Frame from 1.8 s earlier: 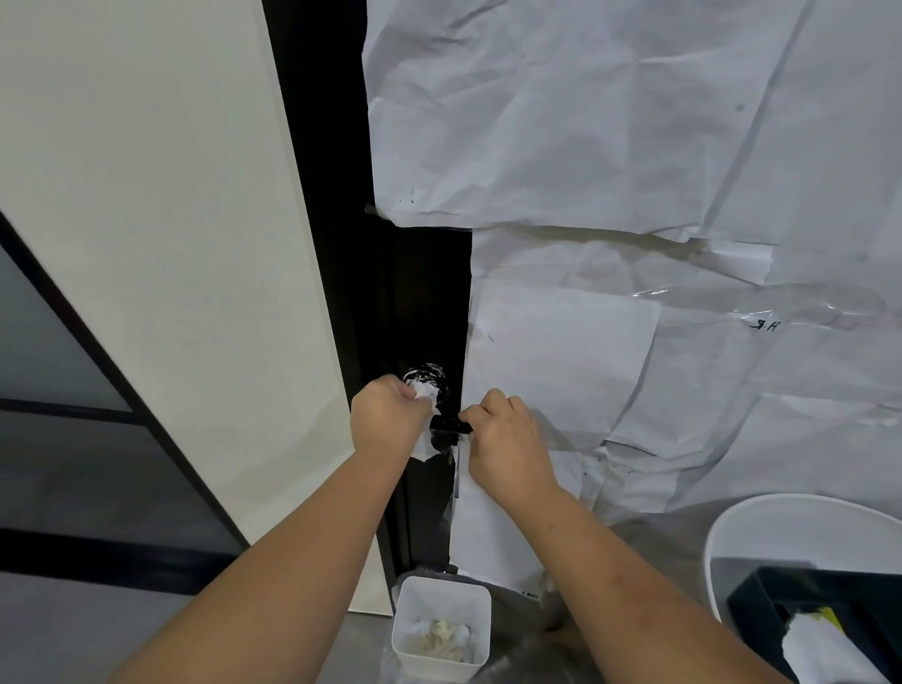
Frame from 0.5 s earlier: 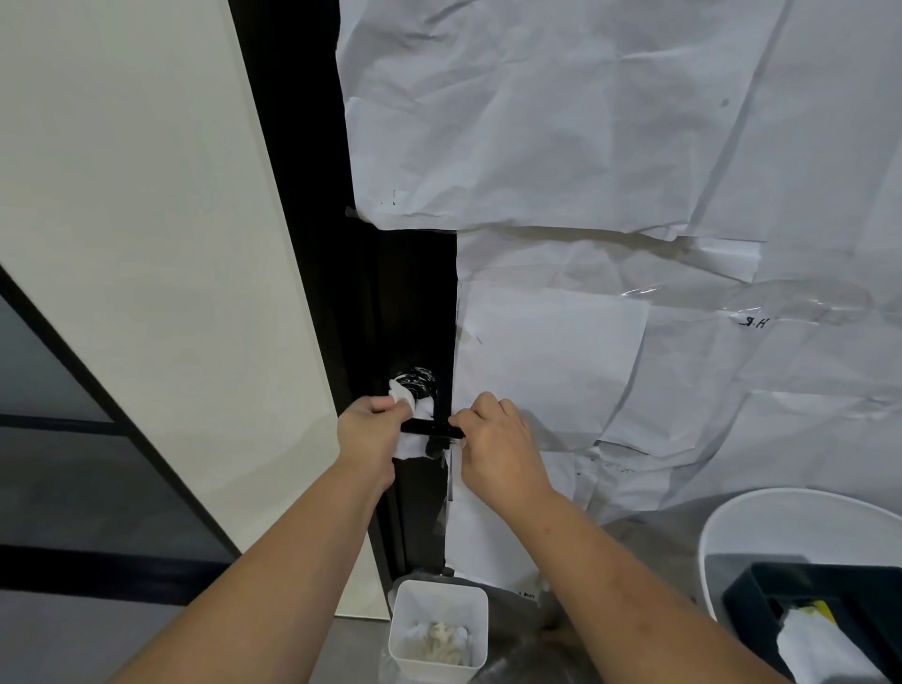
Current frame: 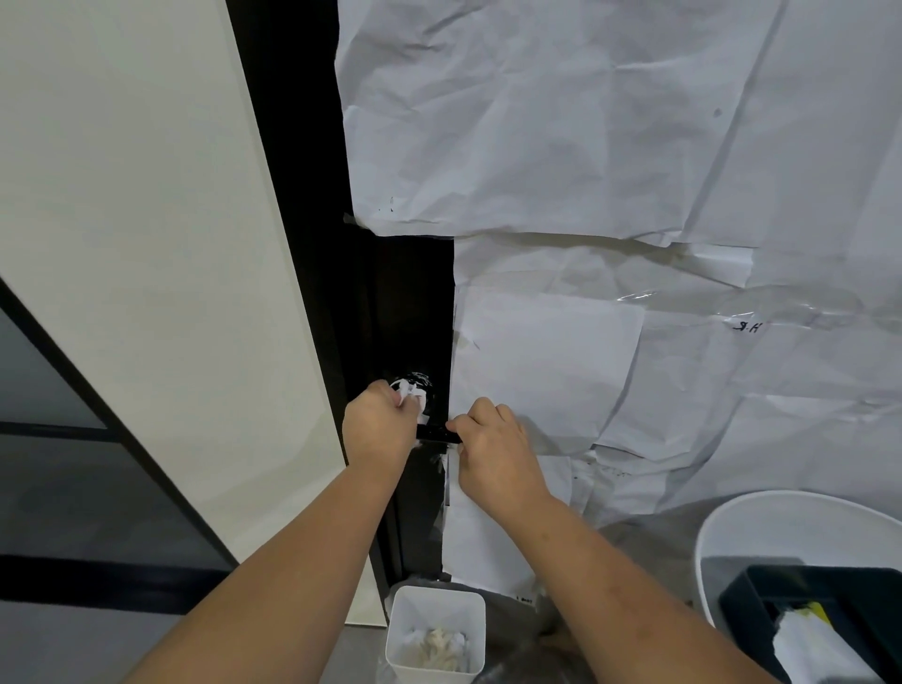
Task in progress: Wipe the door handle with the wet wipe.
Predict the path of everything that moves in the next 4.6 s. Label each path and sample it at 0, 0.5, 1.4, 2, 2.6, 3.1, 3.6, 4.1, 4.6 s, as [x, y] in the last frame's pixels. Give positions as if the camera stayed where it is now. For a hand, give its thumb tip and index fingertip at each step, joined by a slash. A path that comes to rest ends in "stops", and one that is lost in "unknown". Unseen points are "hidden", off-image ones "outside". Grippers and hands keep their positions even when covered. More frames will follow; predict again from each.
white wet wipe: [410, 396] [410, 398] [410, 423] [408, 428] [407, 437] [396, 461] [404, 462] [396, 438] [401, 402]
left hand: [408, 396]/[400, 410] [410, 397]/[395, 411] [406, 406]/[403, 408] [405, 410]/[404, 412] [404, 416]/[395, 422] [379, 457]/[380, 448] [398, 456]/[401, 436] [383, 439]/[378, 419] [363, 390]/[362, 376]
right hand: [471, 452]/[451, 427] [472, 454]/[450, 427] [474, 456]/[450, 423] [472, 452]/[450, 422] [472, 451]/[450, 424] [477, 456]/[450, 427] [425, 433]/[414, 424] [443, 399]/[432, 396] [430, 403]/[418, 393]

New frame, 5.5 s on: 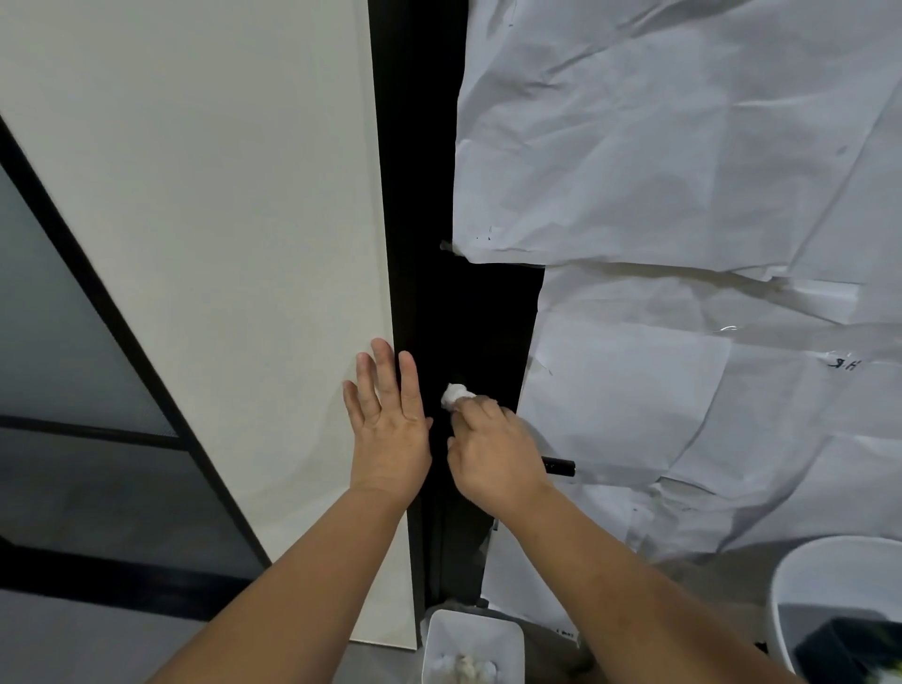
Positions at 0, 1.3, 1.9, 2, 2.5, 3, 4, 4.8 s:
white wet wipe: [457, 398] [460, 402] [453, 401] [453, 402] [453, 403] [464, 406] [488, 410] [484, 492]
left hand: [428, 415]/[391, 351] [422, 426]/[393, 354] [416, 430]/[393, 353] [419, 430]/[394, 353] [420, 431]/[394, 354] [425, 431]/[396, 354] [426, 429]/[401, 356] [424, 430]/[414, 359]
right hand: [451, 436]/[453, 418] [451, 439]/[455, 424] [445, 438]/[448, 425] [448, 433]/[449, 415] [449, 442]/[447, 413] [441, 446]/[444, 416] [468, 437]/[486, 422] [505, 490]/[499, 477]

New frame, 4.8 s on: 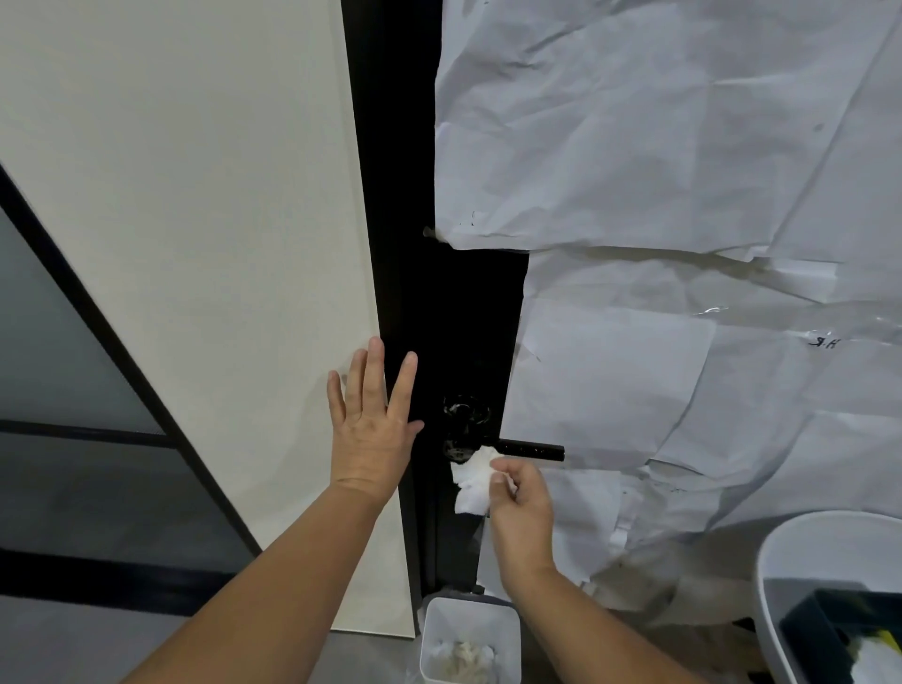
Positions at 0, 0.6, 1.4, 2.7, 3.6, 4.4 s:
white wet wipe: [475, 479] [492, 407] [448, 453] [463, 433] [447, 469] [461, 435]
left hand: [414, 420]/[401, 349] [416, 423]/[402, 352] [417, 425]/[403, 352] [416, 425]/[403, 353] [415, 430]/[409, 366] [454, 422]/[451, 424]
right hand: [496, 476]/[490, 464] [467, 462]/[487, 412] [455, 447]/[459, 435] [472, 429]/[478, 418] [451, 466]/[454, 454] [475, 427]/[470, 414]

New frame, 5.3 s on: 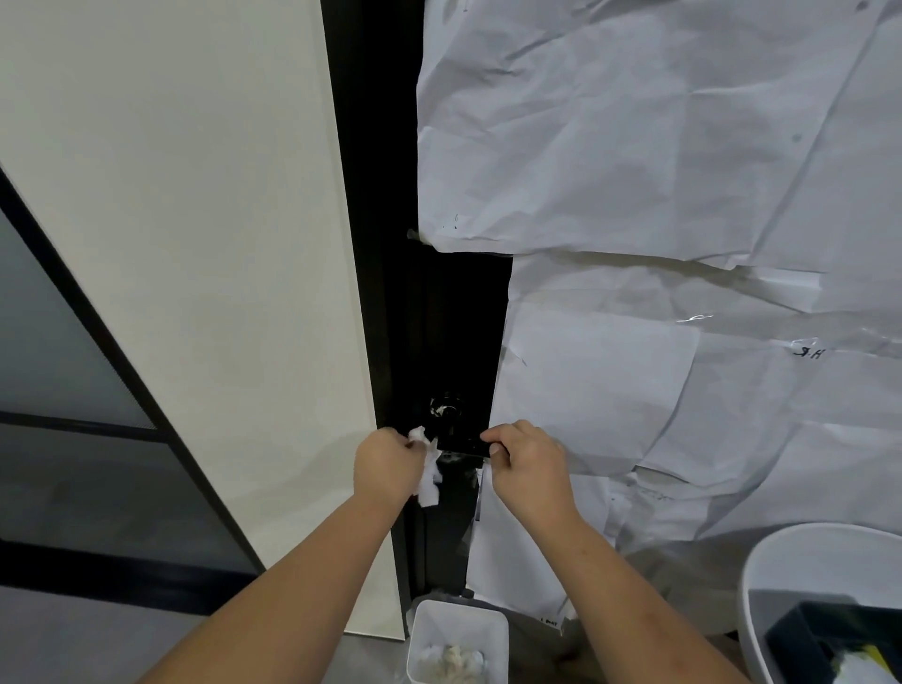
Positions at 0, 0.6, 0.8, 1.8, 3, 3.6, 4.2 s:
white wet wipe: [426, 465] [435, 408] [439, 403] [443, 413] [436, 399] [436, 397] [446, 411]
left hand: [415, 441]/[410, 465] [439, 413]/[434, 405] [440, 410]/[441, 405] [455, 410]/[440, 421] [428, 408]/[433, 410] [428, 399]/[434, 409] [466, 409]/[450, 418]

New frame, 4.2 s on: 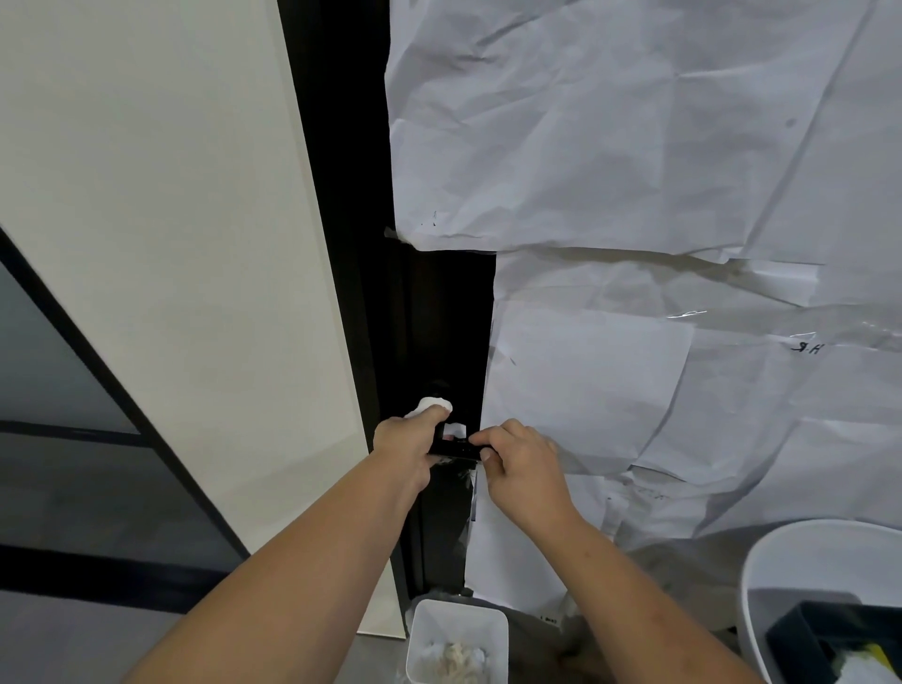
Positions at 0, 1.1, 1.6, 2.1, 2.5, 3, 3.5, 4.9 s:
left hand: [456, 411]/[440, 420] [419, 407]/[426, 407] [431, 399]/[425, 409] [422, 402]/[423, 415] [428, 408]/[433, 413] [424, 400]/[423, 412] [425, 424]/[434, 419] [437, 408]/[435, 423]

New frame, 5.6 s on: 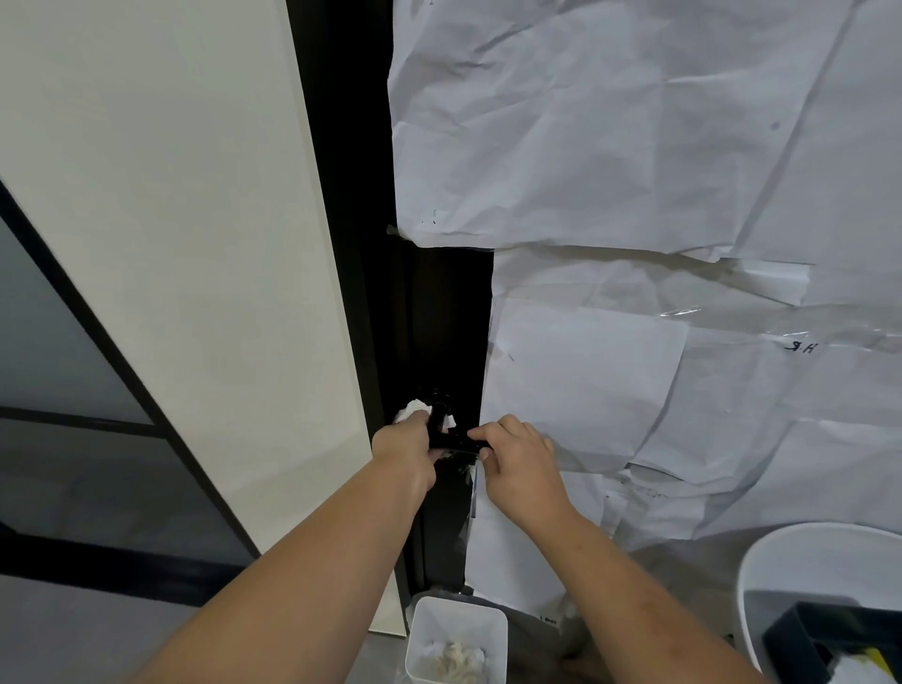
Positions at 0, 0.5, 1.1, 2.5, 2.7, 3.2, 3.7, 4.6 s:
white wet wipe: [419, 413] [427, 395] [434, 389] [433, 394] [447, 396] [436, 390] [421, 434] [416, 408]
left hand: [432, 412]/[435, 417] [421, 398]/[419, 406] [419, 406]/[426, 399] [420, 397]/[424, 416] [437, 397]/[426, 417] [435, 380]/[425, 401] [420, 431]/[428, 435] [413, 423]/[408, 408]

